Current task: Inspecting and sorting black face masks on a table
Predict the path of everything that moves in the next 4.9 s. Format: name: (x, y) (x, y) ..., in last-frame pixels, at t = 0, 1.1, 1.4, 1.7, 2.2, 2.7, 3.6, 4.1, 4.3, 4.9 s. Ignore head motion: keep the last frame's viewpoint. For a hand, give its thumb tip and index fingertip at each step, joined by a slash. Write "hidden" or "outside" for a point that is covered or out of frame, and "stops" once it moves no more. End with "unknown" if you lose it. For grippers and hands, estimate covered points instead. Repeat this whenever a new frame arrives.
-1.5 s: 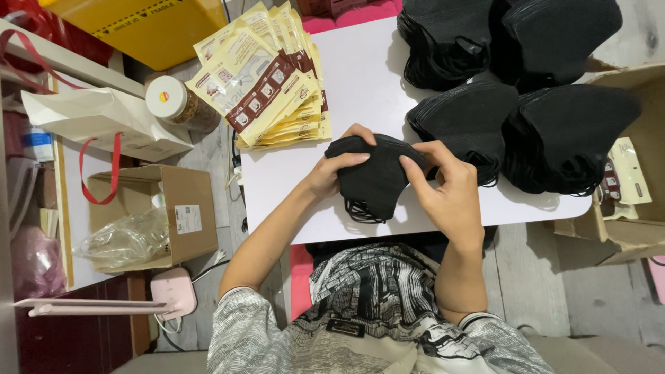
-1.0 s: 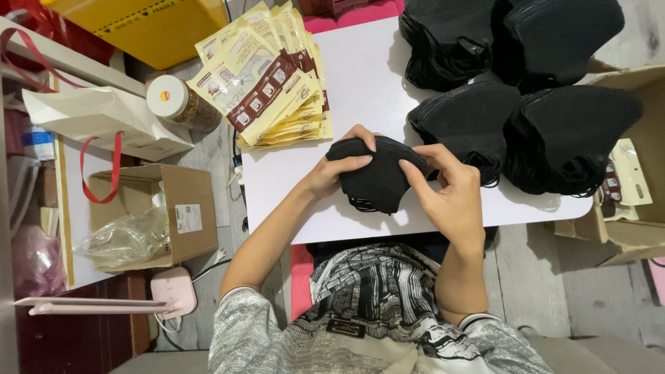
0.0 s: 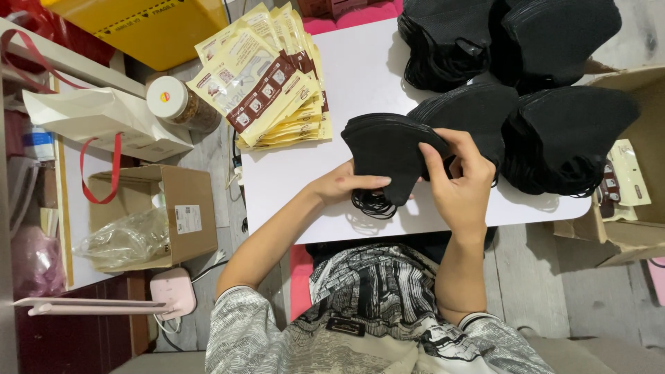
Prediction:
small stack of black face masks: (391, 154) (374, 126) (375, 125) (376, 125) (377, 125) (377, 126) (372, 122) (369, 117) stops
black folded face mask: (468, 114) (468, 114) (468, 114) (468, 114) (468, 114) (468, 114) (468, 114) (468, 114) (468, 114) (454, 109)
left hand: (394, 183)/(410, 163) (380, 143)/(400, 136) (380, 142)/(399, 136) (381, 143)/(398, 134) (382, 144)/(399, 135) (383, 144)/(401, 136) (379, 141)/(396, 131) (374, 138)/(395, 122) stops
right hand: (425, 141)/(430, 134) (463, 127)/(476, 103) (459, 129)/(479, 95) (458, 129)/(478, 92) (457, 129)/(477, 92) (457, 126)/(477, 92) (456, 126)/(477, 93) (461, 124)/(486, 93) (468, 123)/(487, 98) (479, 122)/(492, 122)

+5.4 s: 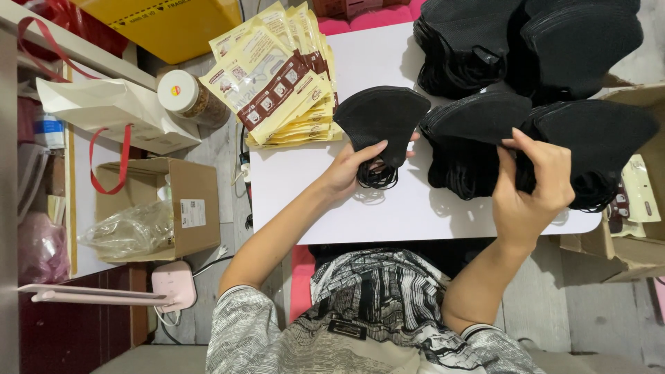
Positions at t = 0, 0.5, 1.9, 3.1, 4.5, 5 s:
small stack of black face masks: (381, 123) (383, 123) (385, 126) (386, 126) (398, 136) (397, 145)
black folded face mask: (479, 124) (480, 130) (485, 190) (436, 209) (391, 176) (394, 161)
left hand: (387, 144)/(408, 131) (388, 145)/(409, 131) (390, 148)/(413, 138) (394, 144)/(410, 140) (385, 169)/(395, 161) (384, 169)/(391, 167)
right hand: (509, 140)/(515, 134) (506, 145)/(510, 155) (538, 179)/(537, 175) (471, 183)/(461, 181) (430, 162)/(441, 164) (432, 152)/(446, 159)

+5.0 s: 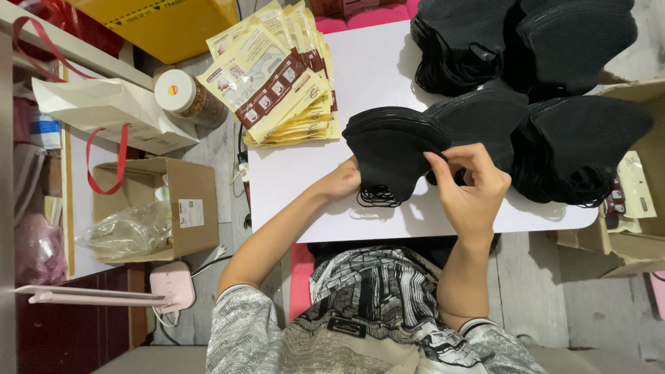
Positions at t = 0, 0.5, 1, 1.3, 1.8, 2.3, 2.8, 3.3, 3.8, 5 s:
left hand: (382, 168)/(388, 165) (385, 174)/(395, 165) (379, 176)/(390, 166) (375, 171)/(389, 163) (336, 140)/(395, 152) (390, 187)/(403, 156) (391, 174)/(402, 158) (389, 168)/(403, 155) (394, 185)/(405, 156) (395, 175)/(411, 157)
right hand: (430, 150)/(444, 157) (432, 142)/(445, 154) (434, 143)/(473, 125) (436, 148)/(455, 128) (435, 146)/(454, 127) (435, 145)/(453, 128) (435, 144)/(457, 126) stops

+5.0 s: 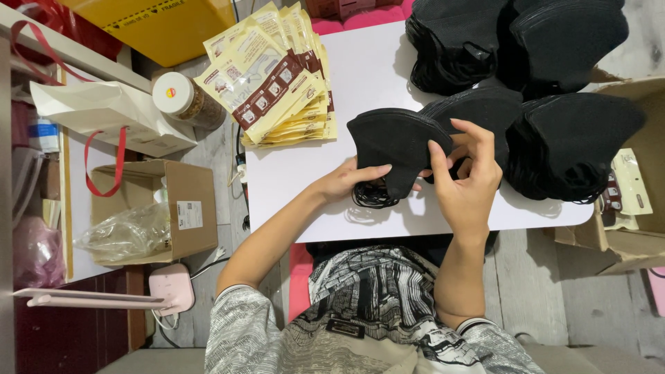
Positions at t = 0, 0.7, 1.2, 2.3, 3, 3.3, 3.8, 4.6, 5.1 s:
small stack of black face masks: (396, 146) (388, 134) (381, 127) (382, 118) (382, 95) (381, 98) (381, 98) (376, 97) (375, 96)
black folded face mask: (479, 112) (479, 112) (479, 112) (479, 112) (469, 115) (466, 111) (473, 92) (499, 67) (489, 34)
left hand: (392, 174)/(408, 156) (386, 153)/(415, 155) (385, 144)/(413, 143) (387, 137)/(409, 126) (386, 114)/(409, 105) (387, 117)/(410, 110) (386, 118)/(410, 109) (381, 116)/(403, 106) (381, 117)/(404, 108)
right hand: (434, 142)/(454, 124) (487, 132)/(495, 126) (484, 129)/(495, 119) (477, 128)/(470, 88) (483, 99)/(472, 91) (483, 97)/(473, 92) (486, 93)/(483, 86) (505, 61)/(513, 55) (499, 48)/(500, 49)

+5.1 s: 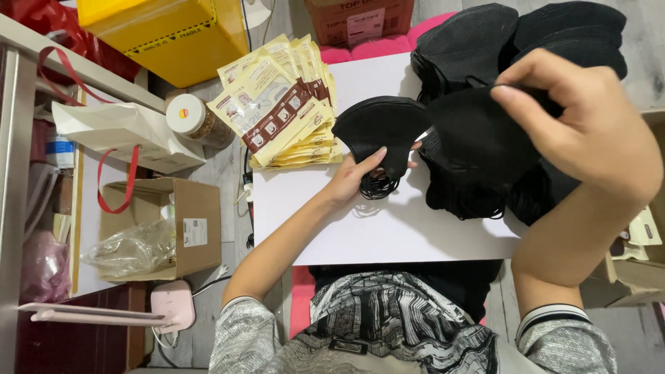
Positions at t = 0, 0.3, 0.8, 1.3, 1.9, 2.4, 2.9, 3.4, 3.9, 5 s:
small stack of black face masks: (381, 129) (383, 125) (385, 128) (383, 130) (386, 142) (389, 148) (387, 154) (389, 152) (392, 150) (390, 141)
black folded face mask: (484, 130) (435, 168) (397, 211) (384, 177) (388, 156) (389, 153) hidden hidden hidden hidden
left hand: (387, 149)/(409, 140) (381, 157)/(388, 147) (388, 151)/(406, 153) (391, 155)/(395, 143) (390, 164)/(409, 144) (382, 179)/(391, 160) (376, 167)/(416, 157) (356, 164)/(394, 156) (396, 179)/(411, 157) (395, 165)/(417, 149)
right hand: (500, 93)/(502, 93) (472, 135)/(431, 132) (423, 195)/(403, 189) (411, 167)/(414, 158) (417, 134)/(429, 130) (421, 128)/(432, 122) (414, 137)/(405, 98) (417, 137)/(408, 104) (423, 132)/(415, 104) (433, 128)/(433, 98)

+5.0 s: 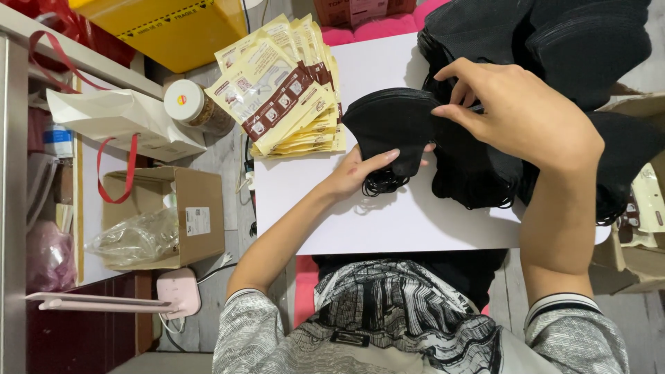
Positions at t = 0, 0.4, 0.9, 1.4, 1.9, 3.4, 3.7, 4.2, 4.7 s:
right hand: (439, 113)/(439, 81) (438, 117)/(438, 91) (443, 122)/(454, 117) (443, 123)/(454, 118) (466, 116)/(478, 96) (495, 122)/(499, 100) (490, 124)/(494, 99) (488, 121)/(493, 102) (489, 120)/(495, 111)

